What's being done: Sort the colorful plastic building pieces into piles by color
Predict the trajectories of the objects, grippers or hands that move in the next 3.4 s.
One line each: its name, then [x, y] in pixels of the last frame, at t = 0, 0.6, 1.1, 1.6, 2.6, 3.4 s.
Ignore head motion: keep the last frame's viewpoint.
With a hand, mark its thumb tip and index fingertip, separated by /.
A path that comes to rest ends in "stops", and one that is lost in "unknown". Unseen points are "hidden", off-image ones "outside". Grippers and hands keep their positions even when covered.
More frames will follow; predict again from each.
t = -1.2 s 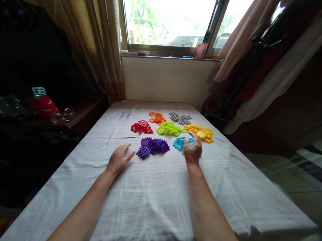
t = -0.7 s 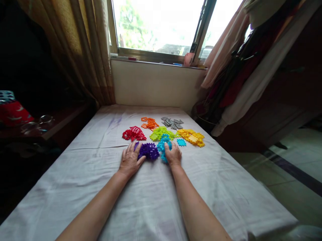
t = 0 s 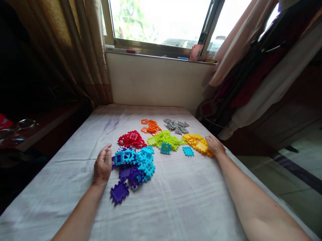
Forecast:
bunch of light blue pieces: [138, 161] [138, 161] [138, 161] [138, 161] [138, 161] [132, 183]
bunch of purple pieces: [128, 177] [128, 177] [128, 177] [128, 177] [128, 177] [117, 180]
bunch of yellow pieces: [198, 144] [164, 151] [164, 151] [164, 151] [164, 151] [134, 167]
bunch of lime green pieces: [165, 139] [165, 139] [165, 139] [165, 139] [165, 139] [129, 140]
bunch of gray pieces: [177, 126] [177, 126] [164, 124] [127, 134] [112, 138] [112, 138]
left hand: [109, 149]/[111, 145] [104, 151]/[107, 147] [103, 153]/[107, 148] [104, 151]/[108, 146] [110, 151]/[111, 146] [112, 167]/[112, 154]
right hand: [203, 135]/[202, 135] [174, 125]/[172, 126] [162, 120]/[162, 119] [127, 135]/[124, 129] [149, 131]/[148, 126] [129, 143]/[129, 136]

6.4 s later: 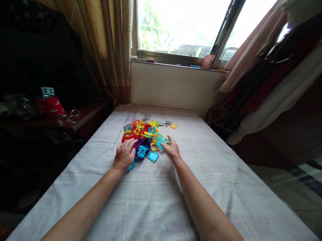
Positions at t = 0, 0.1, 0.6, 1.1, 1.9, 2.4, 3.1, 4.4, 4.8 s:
light blue arch tile: hidden hidden [139, 171] [139, 171] [181, 156] [182, 159] hidden hidden hidden
light blue frame tile: hidden hidden hidden hidden [132, 164] [131, 162] [169, 154] [191, 150] hidden
light blue window tile: hidden [145, 162] [145, 162] [145, 162] [145, 162] [145, 162] [145, 162] [150, 159] [191, 150]
yellow solid tile: hidden hidden [129, 160] [130, 163] [118, 160] [119, 161] [115, 161] stops
left hand: [133, 147]/[137, 140] [128, 152]/[131, 145] [129, 169]/[127, 158] [126, 168]/[127, 159] [128, 169]/[124, 159] [129, 169]/[125, 161] [135, 173]/[134, 157] [140, 161]/[141, 152] [138, 158]/[138, 153]
right hand: [160, 143]/[165, 136] [167, 148]/[168, 143] [160, 165]/[157, 163] [152, 168]/[151, 166] [177, 158]/[183, 152] [164, 162]/[162, 158] [174, 155]/[173, 151] [146, 163]/[150, 151] [189, 151]/[196, 148]

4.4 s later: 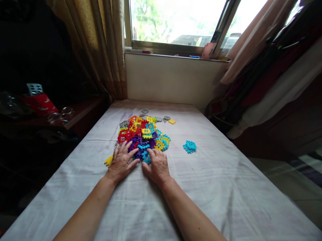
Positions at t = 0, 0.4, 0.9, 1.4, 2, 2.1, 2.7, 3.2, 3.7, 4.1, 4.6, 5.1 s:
light blue window tile: [146, 157] [191, 146] [190, 148] [190, 148] [190, 148] [190, 148] hidden hidden hidden hidden hidden hidden
light blue open tile: hidden hidden [135, 154] [135, 154] [136, 157] [136, 158] [191, 147] [192, 146] [196, 149] hidden hidden hidden
light blue window tile: [144, 147] [144, 147] [144, 147] [144, 147] [144, 147] [144, 147] [136, 150] [136, 151] [144, 155] [194, 144] [193, 146] hidden
purple solid tile: hidden [142, 154] [142, 154] [136, 161] [134, 171] [134, 171] [134, 171] [134, 171] [134, 171] [134, 171] hidden hidden
left hand: [137, 159]/[138, 150] [135, 156]/[135, 151] [125, 151]/[127, 149] [120, 150]/[122, 149] [117, 151]/[122, 146] [116, 151]/[123, 144] [132, 158]/[134, 154] [132, 157]/[133, 157] [140, 160]/[142, 159] [140, 168]/[142, 158] [137, 159]/[138, 155] [138, 160]/[140, 155]
right hand: [144, 161]/[147, 149] [189, 147]/[195, 143] [149, 160]/[146, 158] [133, 170]/[131, 166] [138, 160]/[136, 160] [138, 162]/[136, 162] [192, 149]/[191, 148] [190, 145]/[191, 143] [145, 163]/[145, 154] [193, 145]/[198, 143] [157, 157]/[157, 157] [159, 155]/[158, 158]

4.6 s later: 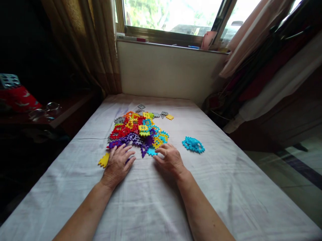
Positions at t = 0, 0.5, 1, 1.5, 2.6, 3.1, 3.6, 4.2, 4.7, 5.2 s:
light blue solid tile: [151, 152] [151, 153] [183, 142] stops
light blue toothed tile: [163, 137] [163, 137] [163, 137] [159, 146] [197, 146] [197, 146] [197, 146] hidden hidden hidden
light blue solid tile: hidden hidden hidden hidden hidden [154, 130] [150, 132] [163, 131] [189, 137] [192, 139]
left hand: [134, 158]/[135, 154] [135, 159]/[137, 153] [134, 159]/[137, 155] [135, 160]/[138, 151] [137, 159]/[138, 158] [129, 151]/[131, 150] stops
right hand: [155, 155]/[155, 155] [157, 153]/[156, 157] [183, 144]/[182, 143] [155, 152]/[154, 146] [171, 140]/[168, 138] [143, 143]/[144, 147] [143, 137]/[146, 130] [163, 135]/[166, 127] [185, 135]/[192, 133] [164, 141]/[163, 138]

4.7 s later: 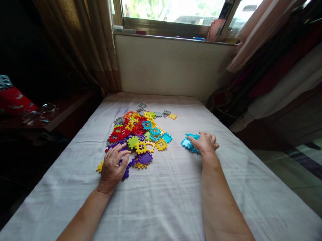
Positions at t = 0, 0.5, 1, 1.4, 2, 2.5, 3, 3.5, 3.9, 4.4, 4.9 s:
light blue toothed tile: [167, 138] [166, 139] [202, 135] [201, 137] [199, 139] hidden hidden hidden hidden hidden hidden
light blue window tile: [155, 133] [155, 133] [155, 133] [155, 133] [155, 134] [197, 135] [197, 137] [197, 138] hidden hidden hidden
light blue arch tile: [154, 137] [154, 137] [154, 137] [154, 137] [154, 137] [154, 137] [154, 137] [154, 138] [186, 136] [189, 136] hidden
right hand: [190, 136]/[197, 133] [167, 143]/[166, 140] [200, 137]/[202, 135] [184, 133]/[184, 129] [155, 141]/[154, 138] [197, 136]/[196, 135] [183, 134]/[182, 132] [154, 142]/[154, 135] [184, 137]/[186, 131] [163, 133]/[162, 128] [151, 129]/[151, 121]

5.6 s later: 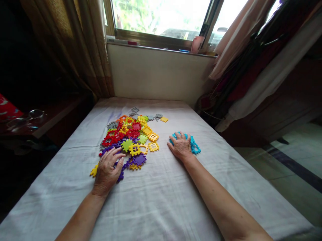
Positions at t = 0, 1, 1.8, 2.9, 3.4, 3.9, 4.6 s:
bunch of light blue pieces: [190, 143] [199, 140] stops
heap of mixed-color pieces: [130, 141] [130, 141] [130, 141] [130, 146] [126, 147] [133, 155] [125, 152]
yellow solid tile: [94, 171] [94, 171] [94, 171] [101, 173] [104, 173] hidden hidden
left hand: [122, 158]/[125, 156] [124, 160]/[126, 156] [117, 158]/[119, 151] [101, 155]/[100, 149] [105, 154]/[102, 147] [106, 158]/[102, 147] [108, 154]/[104, 145]
right hand: [169, 143]/[170, 137] [172, 135]/[172, 132] [149, 155]/[146, 152] [131, 119]/[134, 120] [124, 133]/[124, 132] [130, 110]/[135, 110] [130, 138]/[129, 139]

